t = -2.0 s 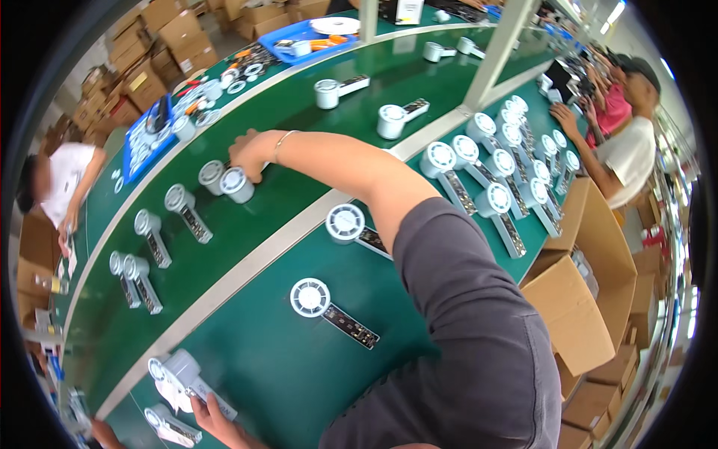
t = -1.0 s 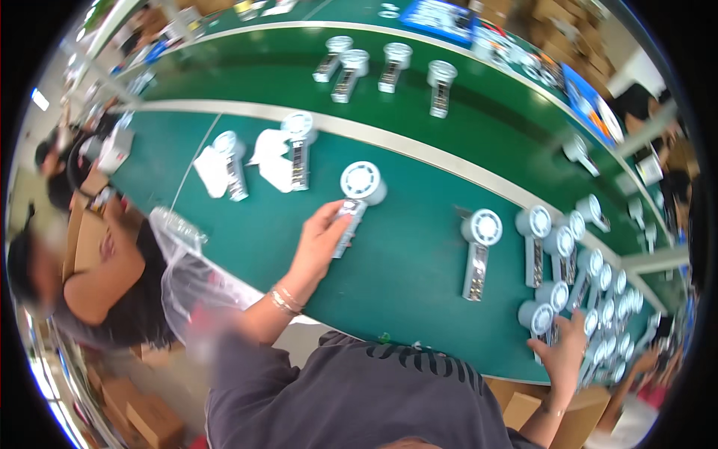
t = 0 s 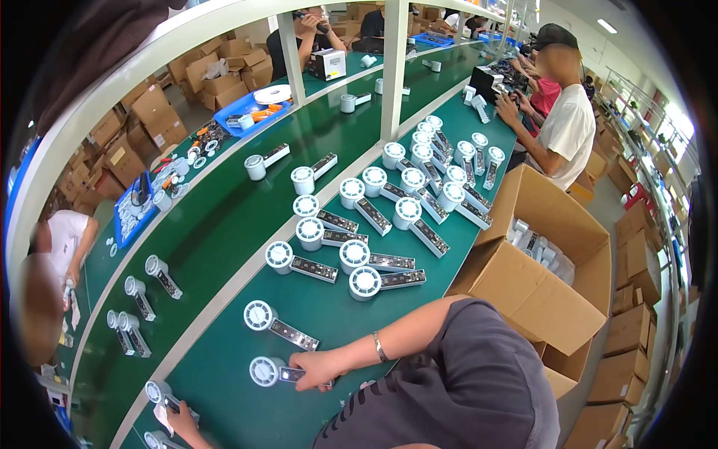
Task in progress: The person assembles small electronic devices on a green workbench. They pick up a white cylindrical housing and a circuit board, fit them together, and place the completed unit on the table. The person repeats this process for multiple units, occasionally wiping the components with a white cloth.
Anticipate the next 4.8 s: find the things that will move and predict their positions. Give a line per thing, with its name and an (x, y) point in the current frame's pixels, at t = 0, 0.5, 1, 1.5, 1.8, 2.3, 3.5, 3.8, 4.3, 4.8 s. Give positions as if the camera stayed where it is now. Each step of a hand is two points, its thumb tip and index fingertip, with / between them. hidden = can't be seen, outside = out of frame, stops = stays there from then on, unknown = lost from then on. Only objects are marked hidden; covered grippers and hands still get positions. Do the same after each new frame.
pale blue handheld fan: (276, 373) (289, 379) (303, 391) (262, 339) (310, 298) (244, 336) (397, 328) (273, 368) (285, 254) (371, 334)
pale blue handheld fan: (166, 400) (229, 418) (255, 439) (215, 437) (188, 439) (207, 409) outside (210, 386) outside outside
left hand: (178, 401)/(177, 407) (244, 440)/(229, 429) outside outside (209, 446)/outside (226, 425)/(215, 421) outside/(177, 440) (228, 406)/(204, 394) (178, 445)/(162, 430) (188, 442)/(174, 421)
right hand: (297, 389)/(295, 376) (320, 383)/(300, 363) (334, 396)/(328, 380) (303, 372)/(286, 350) (331, 363)/(297, 303) (282, 359)/(270, 340) (271, 354)/(248, 317) (310, 387)/(298, 367) (288, 363)/(289, 228) (303, 339)/(277, 295)

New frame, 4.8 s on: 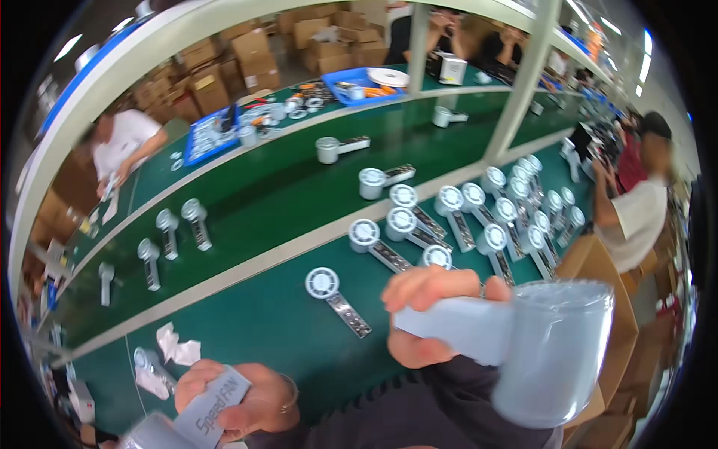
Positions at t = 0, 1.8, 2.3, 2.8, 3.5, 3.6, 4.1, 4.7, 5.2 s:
pale blue handheld fan: (527, 342) (261, 170) (250, 183) stops
pale blue handheld fan: (191, 424) (215, 199) (201, 215) stops
pale blue handheld fan: (151, 369) (151, 369) (151, 369) (149, 358) (176, 355) (217, 341) (333, 299) (332, 371) (423, 321)
pale blue handheld fan: (333, 296) (333, 296) (333, 296) (333, 289) (324, 280) (334, 281) (334, 287) (335, 295) (335, 295)
pale blue handheld fan: (338, 148) (338, 148) (338, 148) (338, 148) (338, 148) (338, 148) (338, 148) (338, 148) (285, 178)
left hand: (209, 392)/(198, 363) (228, 210)/(225, 217) (187, 256)/(169, 248) (161, 363)/(158, 367) (180, 364)/(184, 356) (213, 355)/(218, 344) (304, 335)/(311, 318) (301, 172)/(277, 151) (286, 189)/(268, 172)
right hand: (413, 328)/(429, 279) (265, 189)/(278, 185) (280, 216)/(290, 204) (345, 319)/(356, 298) (328, 310)/(338, 292) (325, 321)/(332, 298) (344, 350)/(347, 305) (366, 381)/(346, 359) (407, 364)/(390, 328)

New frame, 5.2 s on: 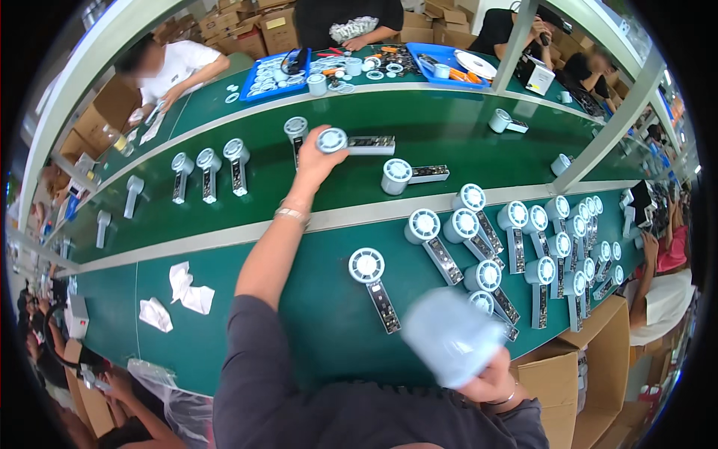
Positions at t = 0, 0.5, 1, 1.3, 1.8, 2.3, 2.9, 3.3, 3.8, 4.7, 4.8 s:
pale blue handheld fan: (458, 339) (607, 409) (532, 405) (382, 265) (524, 360) (591, 437) (456, 285) (553, 402) (597, 337) (602, 414) (596, 348)
pale blue handheld fan: (348, 143) (258, 285) (258, 285) (258, 283) (252, 297) (258, 294) stops
left hand: (344, 153)/(328, 130) (254, 290)/(249, 255) (255, 278)/(246, 251) (257, 276)/(251, 251) (254, 280)/(253, 262) stops
right hand: (432, 383)/(427, 343) (525, 413)/(523, 380) (430, 384)/(435, 338) (382, 350)/(389, 294) (417, 383)/(415, 347) (540, 412)/(567, 363) (401, 326)/(411, 277) (473, 377)/(498, 311) (545, 384)/(582, 300) (554, 397)/(553, 357) (538, 399)/(532, 346)

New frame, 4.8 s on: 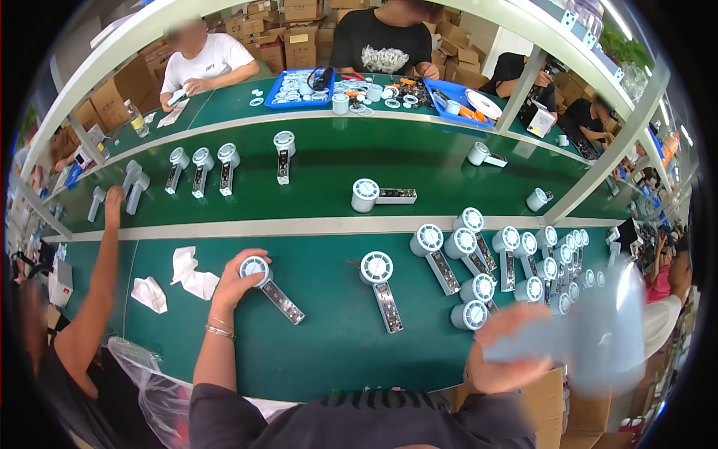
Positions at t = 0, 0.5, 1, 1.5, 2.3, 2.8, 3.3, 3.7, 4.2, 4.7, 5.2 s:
pale blue handheld fan: (583, 335) (478, 220) (275, 257) (308, 287) (383, 336) (454, 368) (605, 344) (501, 313) (617, 428) (599, 393) (604, 365)
pale blue handheld fan: (377, 195) (377, 195) (377, 195) (377, 195) (377, 195) (366, 195) (314, 190) (216, 315) (247, 316) (249, 310) (249, 310)
left hand: (261, 276)/(264, 256) (260, 272)/(262, 247) (218, 254)/(285, 215) (262, 251)/(304, 215) (351, 180)/(346, 151) (350, 208)/(351, 181) (293, 213)/(298, 194) (204, 324)/(212, 307) (237, 310)/(249, 301) (212, 269)/(213, 263) (220, 270)/(221, 265)
right hand: (538, 371)/(529, 325) (437, 281)/(447, 242) (310, 313)/(333, 254) (292, 347)/(342, 260) (410, 358)/(401, 326) (463, 394)/(458, 376) (515, 365)/(533, 327) (488, 357)/(494, 335) (554, 390)/(577, 365) (560, 374)/(570, 335) (593, 368)/(596, 347)

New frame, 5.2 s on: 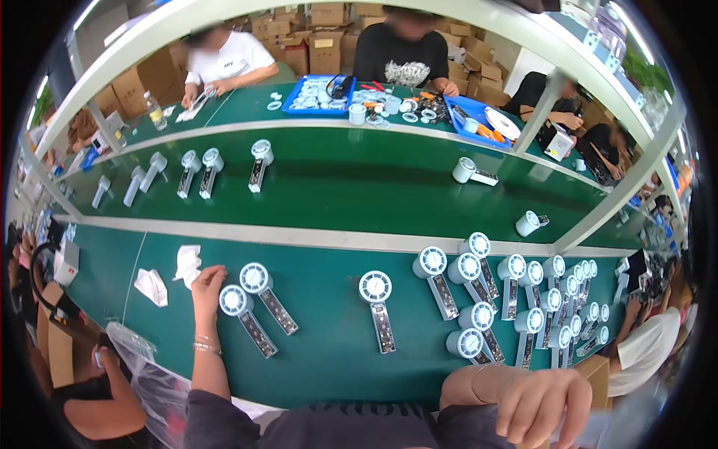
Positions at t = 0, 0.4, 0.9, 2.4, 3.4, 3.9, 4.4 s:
pale blue handheld fan: (581, 416) (590, 397) (565, 269) (324, 159) (354, 155) stops
pale blue handheld fan: (470, 172) (470, 172) (470, 172) (470, 172) (371, 178) (377, 256) (395, 282)
left hand: (222, 272)/(223, 268) (219, 273)/(221, 269) (223, 273)/(224, 269) (267, 298)/(249, 261) (257, 291)/(237, 257) stops
right hand: (575, 414)/(579, 397) (557, 404)/(573, 349) (551, 316)/(519, 261) (334, 161)/(343, 166) (361, 173)/(374, 151) (361, 254)/(371, 245) (368, 264)/(392, 261)

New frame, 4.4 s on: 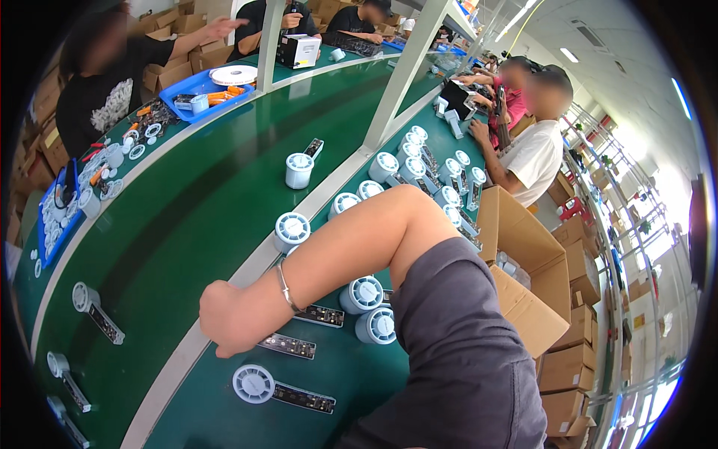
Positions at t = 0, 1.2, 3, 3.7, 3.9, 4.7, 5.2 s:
pale blue handheld fan: hidden hidden (186, 423) (198, 422) (199, 417) (196, 415) (198, 421)
pale blue handheld fan: hidden hidden outside outside outside (181, 448) (183, 448)
left hand: outside outside outside outside outside outside/(192, 442) outside/(191, 439)
right hand: (227, 355)/(240, 327) (241, 340)/(238, 328) outside/(207, 430) (214, 431)/(210, 417) (212, 424)/(208, 410) (220, 424)/(209, 405) (221, 421)/(210, 403)

